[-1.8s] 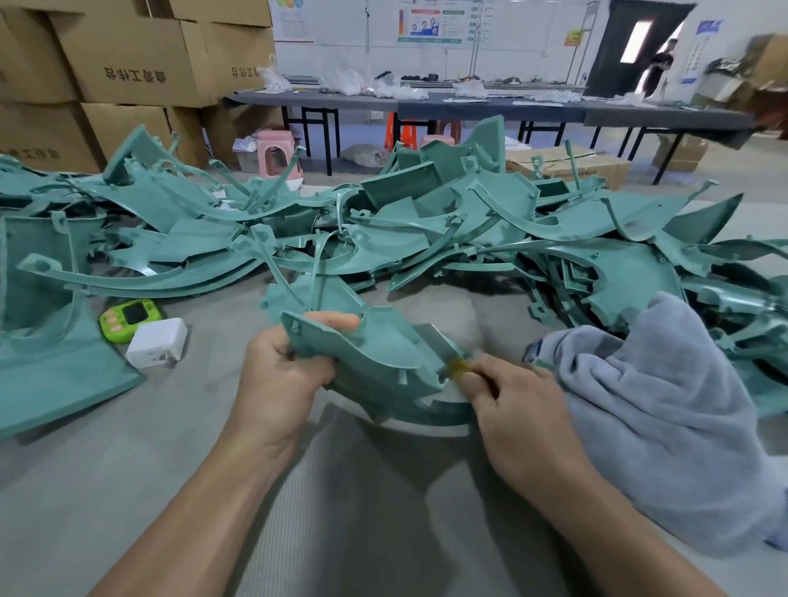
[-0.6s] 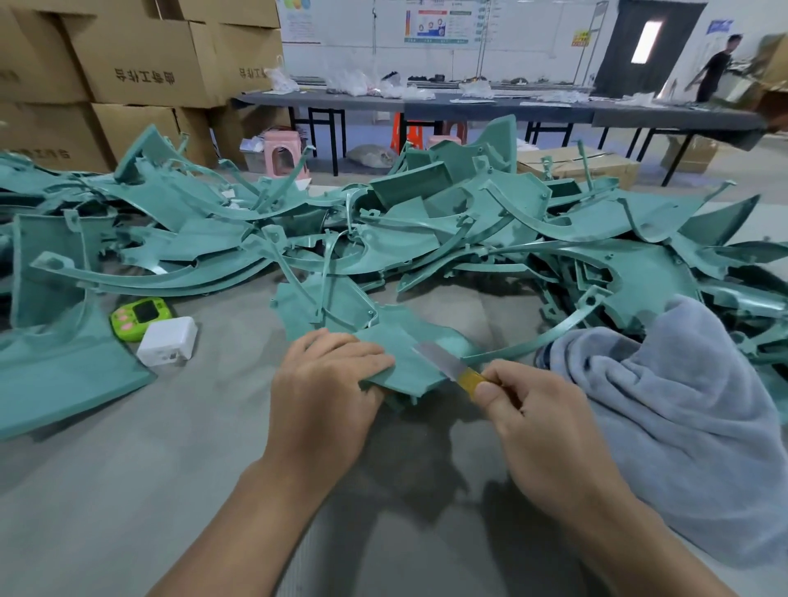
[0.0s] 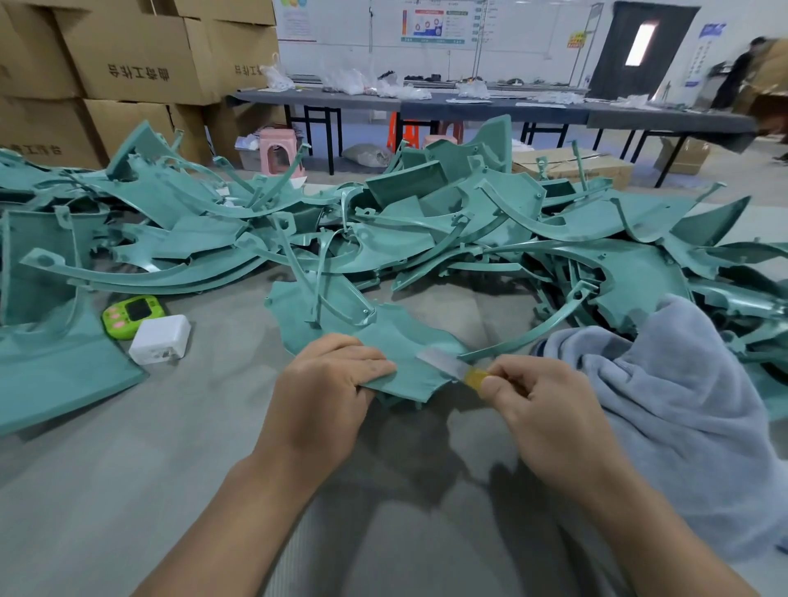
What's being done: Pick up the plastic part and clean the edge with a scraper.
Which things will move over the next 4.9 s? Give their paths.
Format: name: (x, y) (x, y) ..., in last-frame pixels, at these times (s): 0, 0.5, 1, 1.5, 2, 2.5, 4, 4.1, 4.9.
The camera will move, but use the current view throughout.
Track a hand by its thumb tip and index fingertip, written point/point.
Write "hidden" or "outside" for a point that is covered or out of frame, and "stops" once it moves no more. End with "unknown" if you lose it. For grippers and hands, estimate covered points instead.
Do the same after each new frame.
green plastic part with curved arm: (400, 354) (402, 357) (405, 355) (408, 357) (405, 354) (374, 315) (387, 384) (388, 388) (352, 347)
yellow-handled scraper: (468, 374) (480, 370) (502, 358) (512, 353) (598, 316) (513, 327) (517, 330) (531, 326) (519, 349)
left hand: (357, 399)/(388, 373) (355, 401)/(386, 372) (356, 402)/(389, 373) (356, 402)/(386, 373) (356, 398)/(384, 369) (336, 325)/(349, 347) (362, 366)/(374, 375) (364, 366)/(378, 378) (324, 337)/(334, 342)
right hand: (482, 377)/(500, 410) (491, 374)/(498, 404) (519, 362)/(530, 398) (529, 356)/(532, 382) (618, 323)/(600, 353) (517, 339)/(525, 385) (515, 345)/(521, 378) (531, 341)/(534, 376) (519, 354)/(531, 397)

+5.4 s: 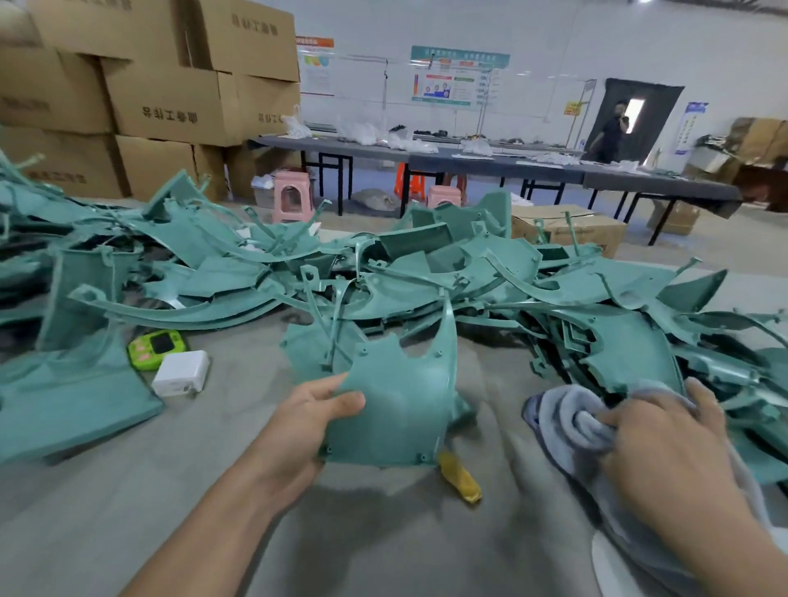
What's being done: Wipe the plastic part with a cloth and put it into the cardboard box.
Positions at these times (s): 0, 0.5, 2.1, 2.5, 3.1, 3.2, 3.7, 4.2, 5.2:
green plastic part with curved arm: (396, 404) (346, 454) (340, 410) (347, 432) (359, 469) (379, 485) (397, 470) (368, 435) (475, 512)
grey-blue cloth: (597, 443) (471, 426) (487, 455) (484, 459) (449, 456) (444, 441) (480, 409) (469, 407) (588, 449)
left hand: (368, 399)/(387, 379) (351, 467)/(398, 417) (341, 370)/(383, 349) unknown
right hand: (595, 457)/(602, 461) (402, 391)/(400, 351) (365, 471)/(341, 407) (360, 446)/(335, 412) (393, 349)/(401, 366) (401, 326)/(415, 345) (436, 327)/(419, 331) (417, 489)/(401, 501) (495, 540)/(476, 499)

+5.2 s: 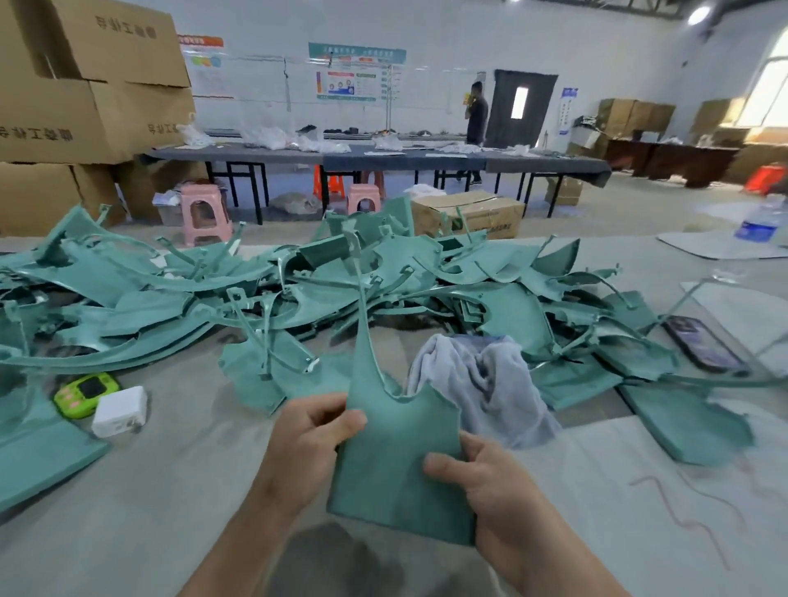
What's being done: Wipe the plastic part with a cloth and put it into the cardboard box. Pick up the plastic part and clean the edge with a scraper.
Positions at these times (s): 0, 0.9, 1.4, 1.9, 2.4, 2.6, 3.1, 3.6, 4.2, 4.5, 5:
green plastic part with curved arm: (396, 455) outside hidden hidden hidden hidden hidden hidden hidden hidden hidden
green plastic part with curved arm: (318, 375) (318, 375) (318, 375) (318, 375) (318, 375) (318, 375) (318, 375) (307, 384) (322, 388) (340, 393) (343, 363)
left hand: (369, 410)/(373, 418) outside unknown
right hand: (415, 472)/(400, 448) outside unknown

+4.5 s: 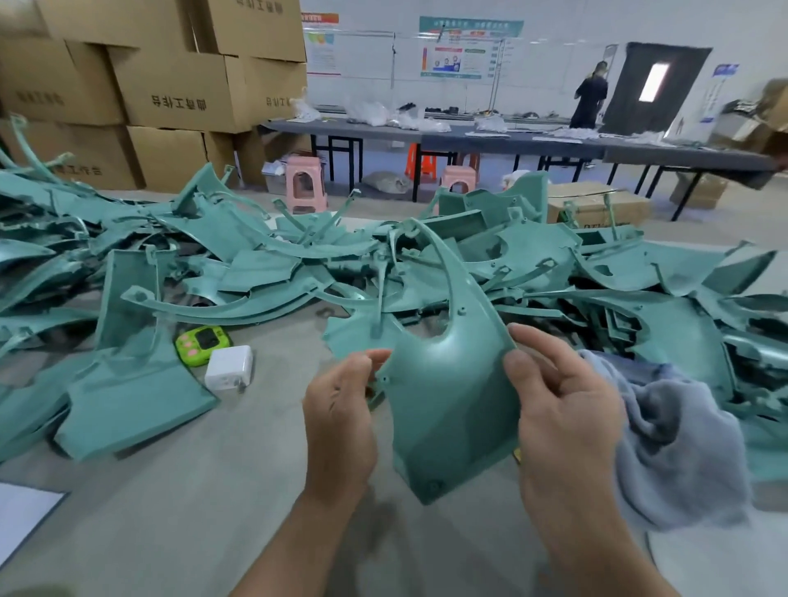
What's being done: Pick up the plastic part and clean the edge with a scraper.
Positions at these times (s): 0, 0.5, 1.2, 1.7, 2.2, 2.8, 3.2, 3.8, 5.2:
yellow-handled scraper: (517, 455) (516, 442) (514, 424) (521, 393) (596, 335) (474, 379) (489, 373) (546, 365) (545, 368)
green plastic part with curved arm: (453, 396) (455, 361) (360, 353) (358, 351) (388, 360) (409, 383) (410, 382) (405, 381) (396, 379)
left hand: (364, 358)/(396, 353) (473, 465)/(466, 348) (365, 388)/(379, 376) (350, 389)/(350, 369) (356, 394)/(375, 350) (395, 407)/(409, 364) (395, 405)/(409, 365) (394, 403)/(410, 365) (391, 399)/(406, 375)
right hand: (509, 354)/(506, 333) (483, 372)/(479, 342) (498, 419)/(542, 450) (527, 393)/(535, 425) (601, 360)/(581, 376) (494, 390)/(496, 415) (505, 392)/(504, 422) (551, 378)/(537, 403) (551, 374)/(552, 413)

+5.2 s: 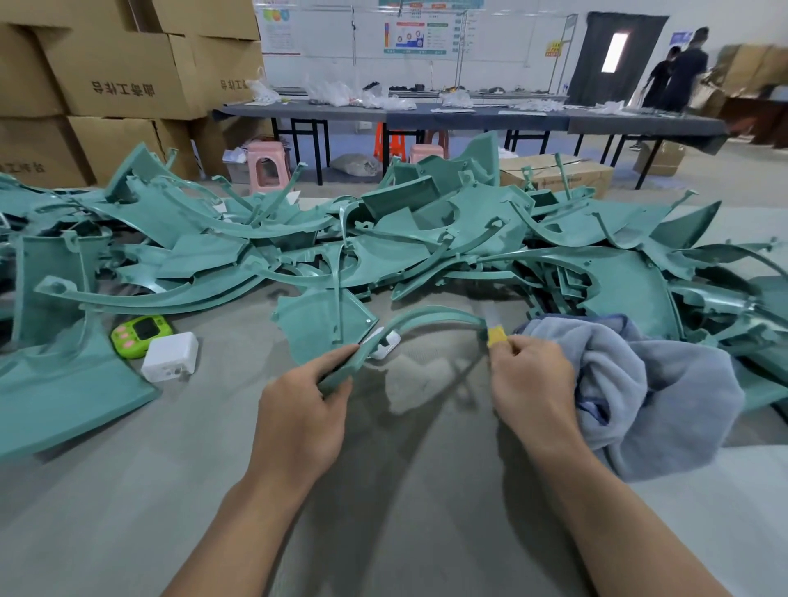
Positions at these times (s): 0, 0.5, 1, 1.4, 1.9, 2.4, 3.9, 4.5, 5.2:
yellow-handled scraper: (495, 329) (428, 340) (434, 340) (436, 348) (449, 336) (423, 353) (441, 386) (417, 388) (378, 392)
green plastic part with curved arm: (357, 357) (360, 386) (359, 388) (360, 392) (362, 393) (353, 389) (354, 389) (339, 376) (338, 362)
left hand: (341, 374)/(356, 349) (343, 382)/(348, 373) (343, 386)/(348, 376) (345, 391)/(350, 377) (348, 393)/(351, 376) (343, 382)/(343, 368) (342, 388)/(347, 374) (327, 375)/(329, 367) (313, 356)/(326, 364)
right hand: (505, 337)/(505, 375) (447, 350)/(463, 373) (456, 348)/(461, 372) (454, 355)/(459, 380) (467, 342)/(474, 372) (445, 362)/(452, 380) (456, 380)/(430, 381) (437, 392)/(419, 390) (394, 404)/(384, 400)

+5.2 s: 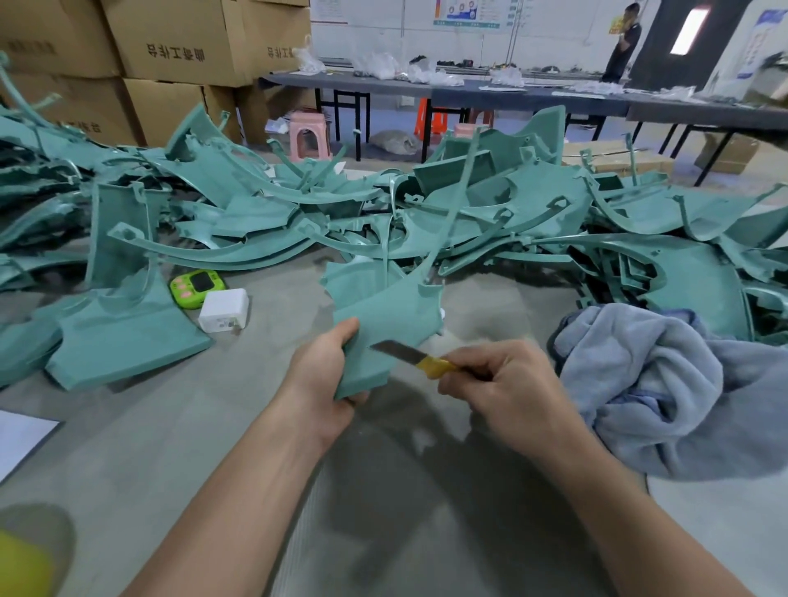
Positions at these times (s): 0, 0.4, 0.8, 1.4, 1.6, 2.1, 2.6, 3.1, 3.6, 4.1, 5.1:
yellow-handled scraper: (425, 362) (457, 328) (461, 315) (470, 323) (511, 295) (469, 337) (483, 343) (483, 355) (487, 357) (489, 364) (401, 353)
green plastic part with curved arm: (384, 330) (382, 327) (380, 320) (435, 384) (392, 319) (383, 346) (392, 346) (394, 347) (393, 345) (399, 345) (372, 298)
left hand: (360, 321)/(372, 331) (362, 324)/(370, 331) (352, 308)/(365, 314) (415, 349)/(428, 339) (358, 310)/(368, 300) (369, 361)/(386, 339) (360, 367)/(389, 338) (358, 368)/(387, 340) (357, 368)/(386, 336) (372, 366)/(394, 336) (322, 307)/(326, 303)
right hand: (440, 376)/(431, 371) (465, 348)/(459, 348) (461, 347)/(453, 345) (461, 350)/(451, 346) (510, 320)/(495, 323) (485, 348)/(480, 376) (500, 357)/(502, 384) (507, 366)/(516, 395) (509, 365)/(517, 393) (511, 364)/(521, 394) (422, 366)/(429, 390)

